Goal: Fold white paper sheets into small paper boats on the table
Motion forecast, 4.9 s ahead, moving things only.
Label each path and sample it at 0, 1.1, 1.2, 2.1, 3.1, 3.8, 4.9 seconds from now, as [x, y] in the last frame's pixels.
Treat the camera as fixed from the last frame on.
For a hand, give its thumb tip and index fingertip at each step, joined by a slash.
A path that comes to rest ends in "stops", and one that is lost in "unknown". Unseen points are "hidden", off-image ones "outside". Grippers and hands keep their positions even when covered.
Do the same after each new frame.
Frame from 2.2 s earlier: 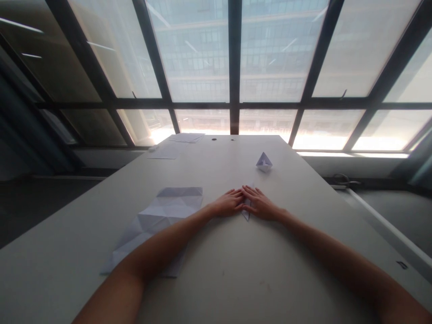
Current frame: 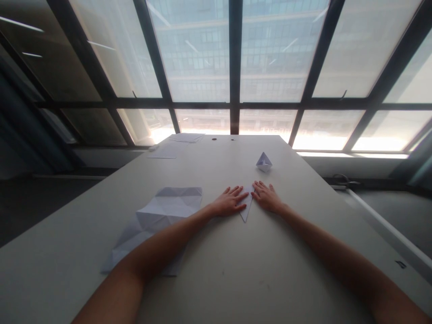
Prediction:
small folded white paper: [246, 202] [240, 200] [241, 198] [243, 193] [244, 196] [246, 200] [248, 200]
left hand: [246, 207]/[249, 193] [235, 189]/[236, 183] [237, 190]/[239, 184] [243, 199]/[238, 192] [234, 190]/[241, 185] [246, 204]/[249, 191] [245, 202]/[250, 197]
right hand: [251, 193]/[251, 184] [252, 196]/[249, 189] [251, 196]/[249, 189] [249, 198]/[246, 192] [254, 192]/[246, 190] [249, 201]/[244, 190] [254, 195]/[250, 189]

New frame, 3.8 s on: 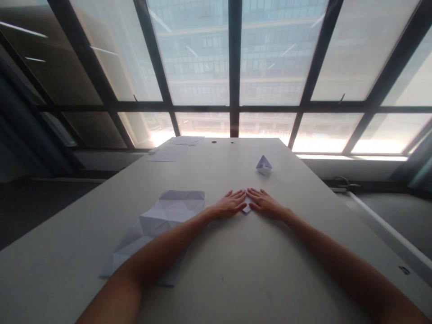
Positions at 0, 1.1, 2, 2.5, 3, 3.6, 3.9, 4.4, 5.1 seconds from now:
left hand: [247, 207]/[249, 194] [246, 205]/[251, 200] [244, 202]/[245, 192] [244, 201]/[249, 196] [248, 209]/[249, 195] [248, 214]/[251, 195] [245, 210]/[249, 195] [242, 203]/[244, 200] [242, 197]/[239, 203]
right hand: [250, 204]/[245, 192] [254, 198]/[250, 191] [246, 208]/[239, 195] [251, 200]/[248, 192] [253, 200]/[248, 192] [252, 200]/[247, 196] [252, 199]/[247, 197] [253, 198]/[249, 198] [254, 196]/[252, 199]

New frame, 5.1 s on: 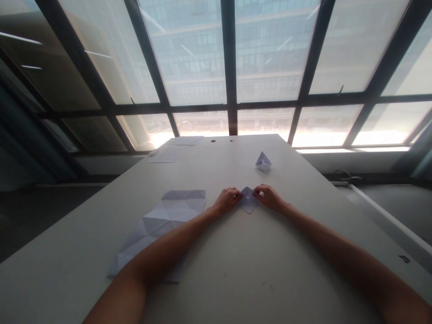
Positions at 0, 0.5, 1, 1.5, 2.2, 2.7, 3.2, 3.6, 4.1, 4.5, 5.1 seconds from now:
left hand: [242, 195]/[240, 200] [238, 194]/[240, 187] [248, 207]/[249, 191] [246, 204]/[247, 190] [246, 203]/[246, 190] [238, 196]/[241, 186] [246, 203]/[250, 192] [245, 202]/[250, 193] [245, 202]/[250, 195] stops
right hand: [254, 193]/[253, 196] [255, 193]/[252, 191] [250, 199]/[242, 193] [250, 200]/[243, 191] [247, 203]/[239, 195] [249, 200]/[248, 188] [250, 199]/[247, 189] [250, 199]/[247, 189] [255, 194]/[254, 185] [252, 197]/[245, 195] [252, 194]/[255, 201]

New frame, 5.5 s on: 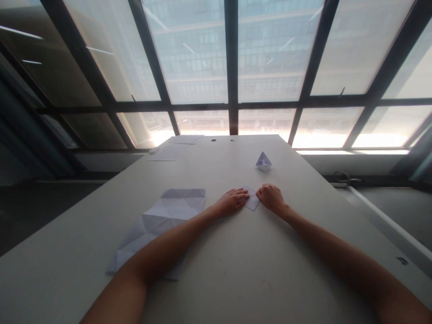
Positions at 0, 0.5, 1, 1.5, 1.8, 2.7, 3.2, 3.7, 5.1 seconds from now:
small folded white paper: [251, 199] [251, 199] [251, 198] [249, 199] [247, 198] [242, 203] [240, 202] [240, 202] [246, 199]
left hand: [245, 202]/[251, 197] [245, 203]/[250, 197] [245, 203]/[251, 196] [245, 201]/[250, 193] [241, 195]/[242, 190] [242, 198]/[242, 189] [234, 192]/[239, 186] [229, 191]/[236, 182] [246, 205]/[249, 191]
right hand: [259, 191]/[261, 196] [258, 191]/[260, 184] [262, 189]/[258, 181] [255, 196]/[248, 191] [254, 194]/[251, 196] [248, 203]/[241, 202] [249, 201]/[241, 202] [249, 201]/[241, 201] [248, 206]/[243, 191]

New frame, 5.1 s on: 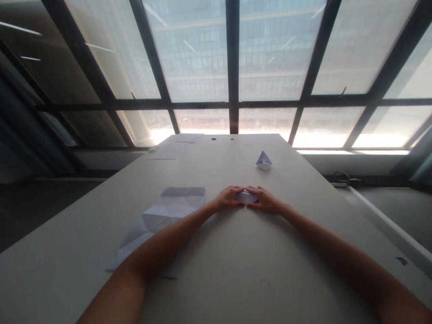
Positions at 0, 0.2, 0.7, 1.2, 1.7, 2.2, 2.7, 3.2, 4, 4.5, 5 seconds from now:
left hand: [245, 205]/[249, 190] [244, 199]/[247, 194] [241, 186]/[241, 186] [240, 192]/[242, 193] [246, 200]/[251, 192] [244, 198]/[250, 193] [245, 200]/[250, 197] [248, 201]/[251, 190] [247, 199]/[240, 187] [244, 197]/[237, 186] [242, 195]/[246, 190]
right hand: [248, 205]/[243, 190] [249, 198]/[244, 194] [252, 189]/[252, 191] [254, 191]/[253, 193] [251, 195]/[246, 192] [249, 197]/[248, 187] [253, 193]/[256, 184] [250, 197]/[244, 190] [251, 195]/[250, 186] stops

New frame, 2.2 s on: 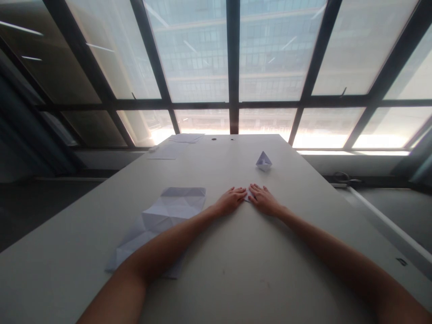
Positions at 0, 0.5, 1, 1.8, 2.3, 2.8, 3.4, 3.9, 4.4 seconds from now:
left hand: [244, 199]/[250, 193] [245, 200]/[250, 197] [248, 201]/[251, 190] [247, 200]/[240, 188] [244, 198]/[237, 186] [242, 196]/[246, 190] [239, 192]/[242, 192] [243, 197]/[248, 191] [245, 198]/[251, 194]
right hand: [249, 197]/[248, 187] [253, 194]/[256, 185] [250, 197]/[245, 190] [251, 195]/[250, 186] [251, 195]/[250, 186] [252, 196]/[250, 187] [249, 199]/[248, 197] [247, 198]/[242, 193] [249, 196]/[247, 187]

